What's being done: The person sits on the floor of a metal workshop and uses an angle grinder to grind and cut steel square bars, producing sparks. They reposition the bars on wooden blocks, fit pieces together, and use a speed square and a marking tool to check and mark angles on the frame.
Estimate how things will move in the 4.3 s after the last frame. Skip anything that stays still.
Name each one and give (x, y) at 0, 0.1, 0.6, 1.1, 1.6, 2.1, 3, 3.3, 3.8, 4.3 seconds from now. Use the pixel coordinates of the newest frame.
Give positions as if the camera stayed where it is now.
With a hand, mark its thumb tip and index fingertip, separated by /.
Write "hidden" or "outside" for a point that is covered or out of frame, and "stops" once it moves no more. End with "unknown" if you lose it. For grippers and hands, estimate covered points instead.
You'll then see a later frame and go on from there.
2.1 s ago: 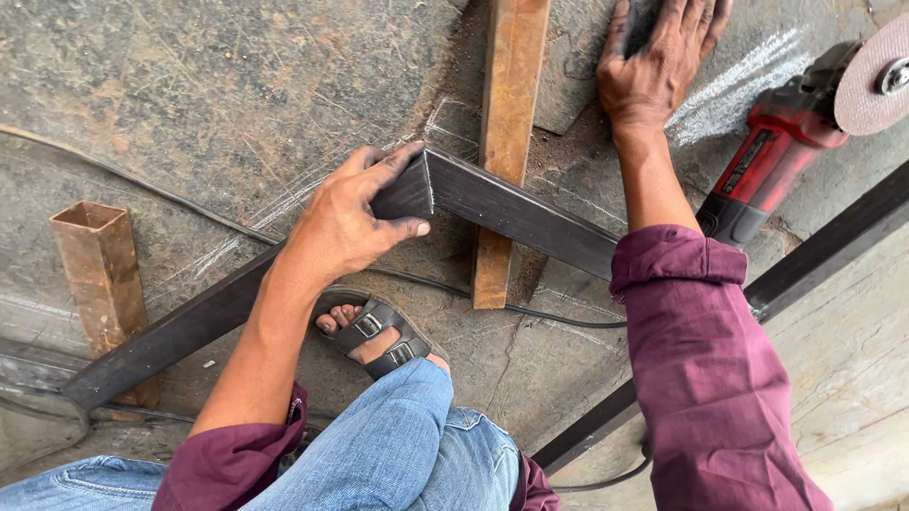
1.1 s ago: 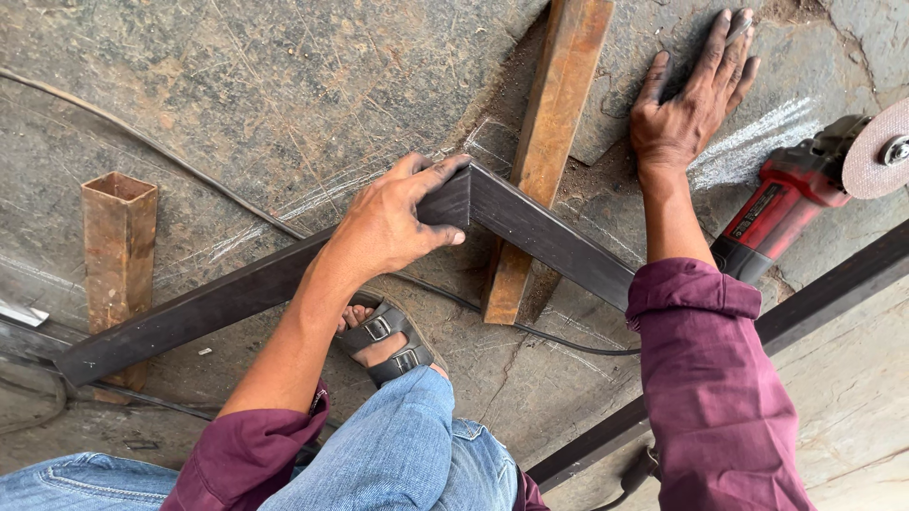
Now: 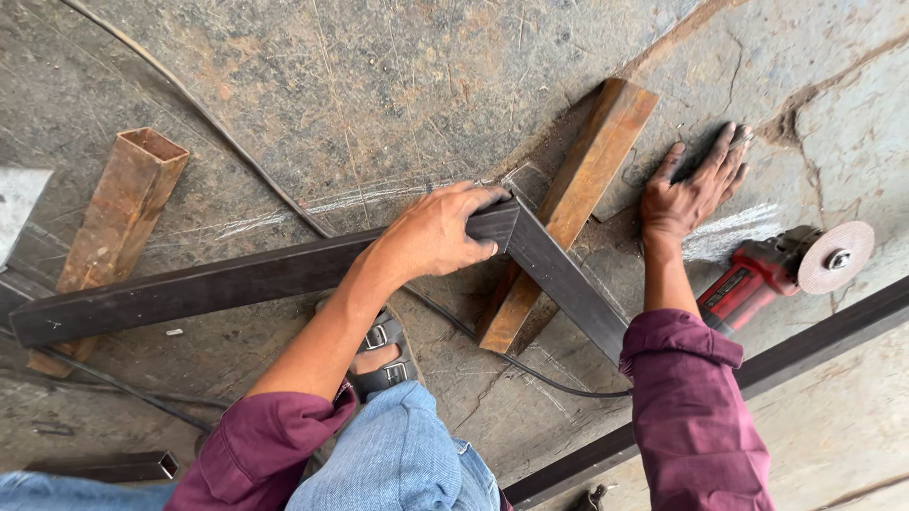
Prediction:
long mitred dark steel bar: (267, 275) (266, 276) (295, 238) (295, 238) (266, 208) (309, 147) (327, 153) (320, 139) (324, 127) (328, 130)
white chalk marking stick: hidden hidden hidden hidden hidden hidden (225, 171) (219, 167) (231, 152) (235, 151)
left hand: (495, 250)/(501, 192) (496, 252)/(501, 193) (242, 193)/(236, 183) (120, 265)/(157, 271) (112, 245)/(155, 230) (148, 238)/(192, 222) (163, 242)/(208, 209) (169, 230)/(209, 197) (171, 226)/(211, 196) (171, 233)/(202, 197)
right hand: (678, 144)/(739, 120) (679, 144)/(740, 120) (684, 116)/(751, 91) outside (305, 194)/(254, 137) (276, 247)/(217, 177) (278, 244)/(240, 177) (276, 239)/(238, 173) (286, 227)/(258, 161) (292, 228)/(266, 166)

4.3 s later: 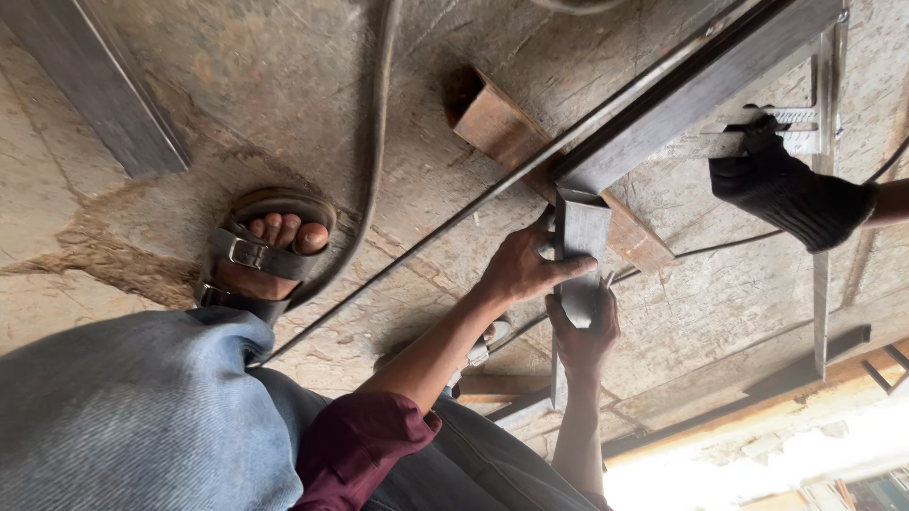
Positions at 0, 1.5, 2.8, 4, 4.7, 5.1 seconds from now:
long mitred dark steel bar: (579, 273) (577, 274) (563, 273) (540, 288) (548, 288) (551, 285)
white chalk marking stick: (611, 278) (608, 282) (601, 282) (574, 266) (580, 263) (588, 263)
left hand: (589, 270)/(572, 222) (588, 270)/(578, 247) (585, 274)/(565, 246) (549, 242)/(531, 221) (553, 239)/(538, 221) (558, 242)/(547, 229)
right hand: (549, 298)/(590, 280) (546, 301)/(596, 280) (540, 300)/(589, 276) (516, 285)/(574, 257) (521, 280)/(577, 255) (525, 279)/(582, 255)

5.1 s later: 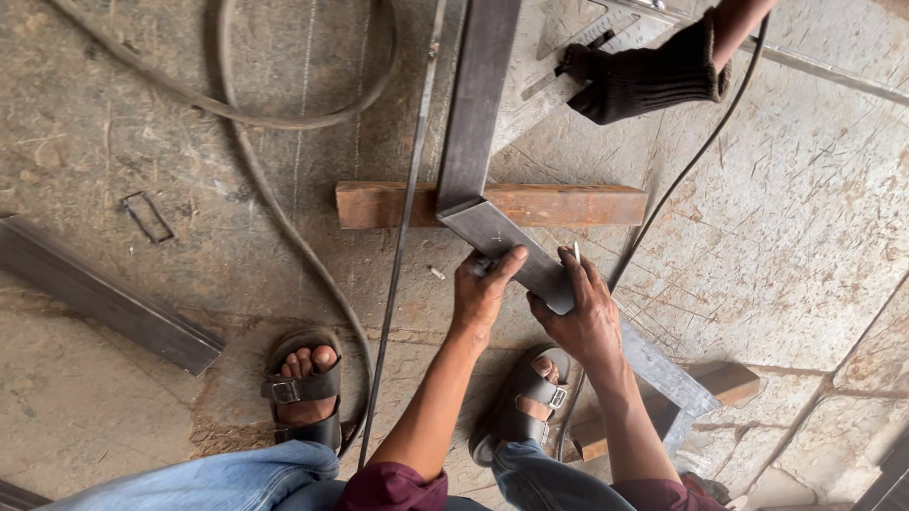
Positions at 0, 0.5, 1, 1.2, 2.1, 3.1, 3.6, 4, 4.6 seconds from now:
white chalk marking stick: (577, 251) (582, 248) (640, 160) (662, 126) hidden hidden hidden hidden hidden
left hand: (522, 252)/(518, 247) (528, 255)/(520, 244) (509, 270)/(489, 249) (519, 268)/(501, 246) (419, 192)/(409, 177) (452, 164)/(431, 152) (458, 160)/(433, 153) (468, 153)/(427, 134) (466, 157)/(429, 147)
right hand: (530, 300)/(565, 248) (535, 299)/(573, 245) (602, 197)/(620, 158) (626, 173)/(644, 131) (552, 106)/(549, 115) (513, 110)/(503, 126) (511, 117)/(508, 125) (520, 112)/(520, 120) (523, 115)/(524, 124)

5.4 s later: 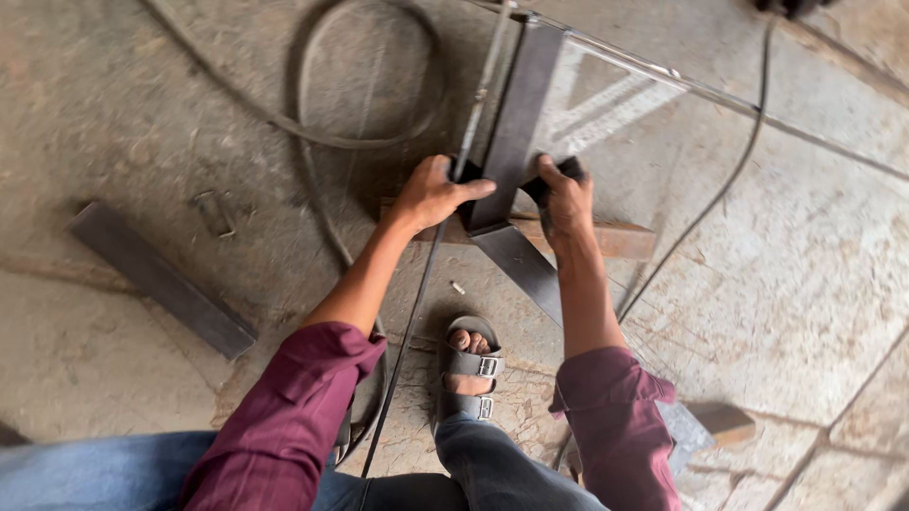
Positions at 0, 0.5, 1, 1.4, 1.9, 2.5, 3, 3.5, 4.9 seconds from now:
long mitred dark steel bar: (557, 305) (557, 305) (557, 305) (557, 305) (557, 305) (557, 305) (524, 300) (519, 312) (532, 326)
metal speed square: (596, 102) (597, 100) (600, 105) (603, 103) (591, 108) (561, 131) stops
white chalk marking stick: hidden hidden hidden hidden hidden (679, 320) (668, 428) (683, 435) (663, 418)
left hand: (491, 188)/(453, 173) (501, 189)/(480, 183) (496, 190)/(459, 172) (496, 190)/(452, 171) (501, 190)/(472, 183) (482, 181)/(439, 135) (517, 324)/(565, 293) (506, 323)/(549, 293) (441, 257)/(479, 229)
right hand: (543, 156)/(540, 160) (553, 155)/(551, 160) (548, 158)/(543, 163) (548, 157)/(544, 161) (556, 157)/(546, 159) (653, 322)/(663, 315) (640, 434)/(665, 424) (660, 448)/(673, 423) (645, 437)/(658, 418)

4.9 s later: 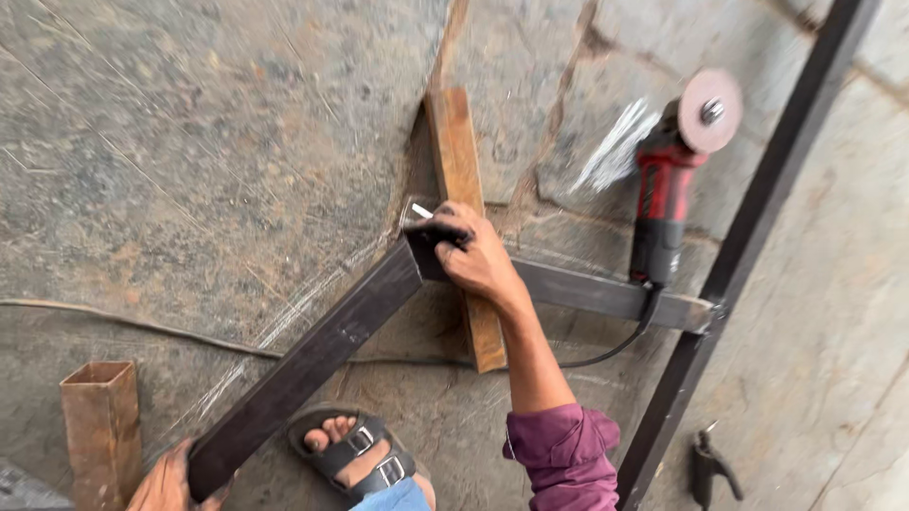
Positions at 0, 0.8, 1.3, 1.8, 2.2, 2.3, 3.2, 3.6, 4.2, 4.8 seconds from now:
long mitred dark steel bar: (298, 372) (286, 376) (289, 374) (295, 375) (295, 377) (297, 377) (230, 382) stops
metal speed square: (21, 491) (21, 491) (21, 491) (21, 491) (21, 491) (21, 491) (21, 491) (21, 491) outside outside
left hand: (223, 463)/(185, 431) (211, 479)/(172, 446) (208, 490)/(175, 442) (212, 489)/(179, 439) (208, 493)/(175, 442) (211, 494)/(178, 441) (279, 410)/(220, 368) (158, 491)/(182, 484) (138, 497)/(154, 472) outside/(136, 492)
right hand: (444, 245)/(419, 222) (437, 256)/(402, 234) (436, 254)/(402, 232) (439, 256)/(404, 232) (441, 256)/(405, 234) (441, 254)/(404, 233) (498, 136)/(482, 122) (16, 337)/(10, 309) outside/(18, 351) (15, 329)/(30, 332)

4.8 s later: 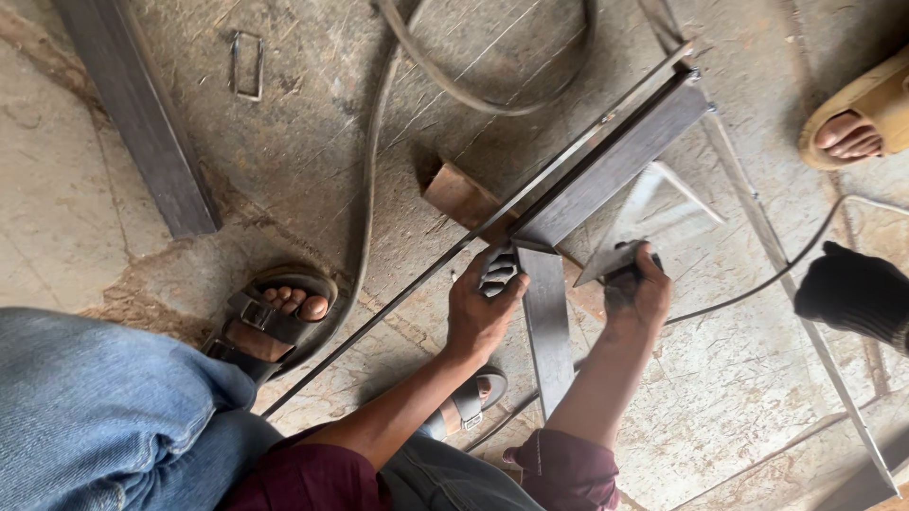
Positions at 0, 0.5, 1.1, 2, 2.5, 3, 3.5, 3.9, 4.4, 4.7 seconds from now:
long mitred dark steel bar: (551, 348) (551, 348) (551, 348) (551, 348) (551, 348) (549, 374) (550, 376) stops
metal speed square: (650, 220) (662, 205) (678, 190) (720, 226) (538, 5) (601, 54) (601, 43) stops
left hand: (528, 277)/(511, 247) (519, 278)/(507, 252) (484, 246)/(484, 232) (502, 140)/(497, 115) (528, 19)/(508, 4) (592, 55)/(584, 48) (606, 61)/(596, 52) (605, 62)/(599, 47) (610, 60)/(600, 49) (615, 59)/(605, 47)
right hand: (649, 245)/(639, 239) (654, 227)/(649, 227) (647, 208)/(645, 211) (658, 235)/(662, 235) (583, 269)/(621, 252) (564, 406)/(596, 400) (562, 400)/(591, 393) (563, 399)/(592, 391) (562, 405)/(590, 398) (561, 409)/(590, 402)

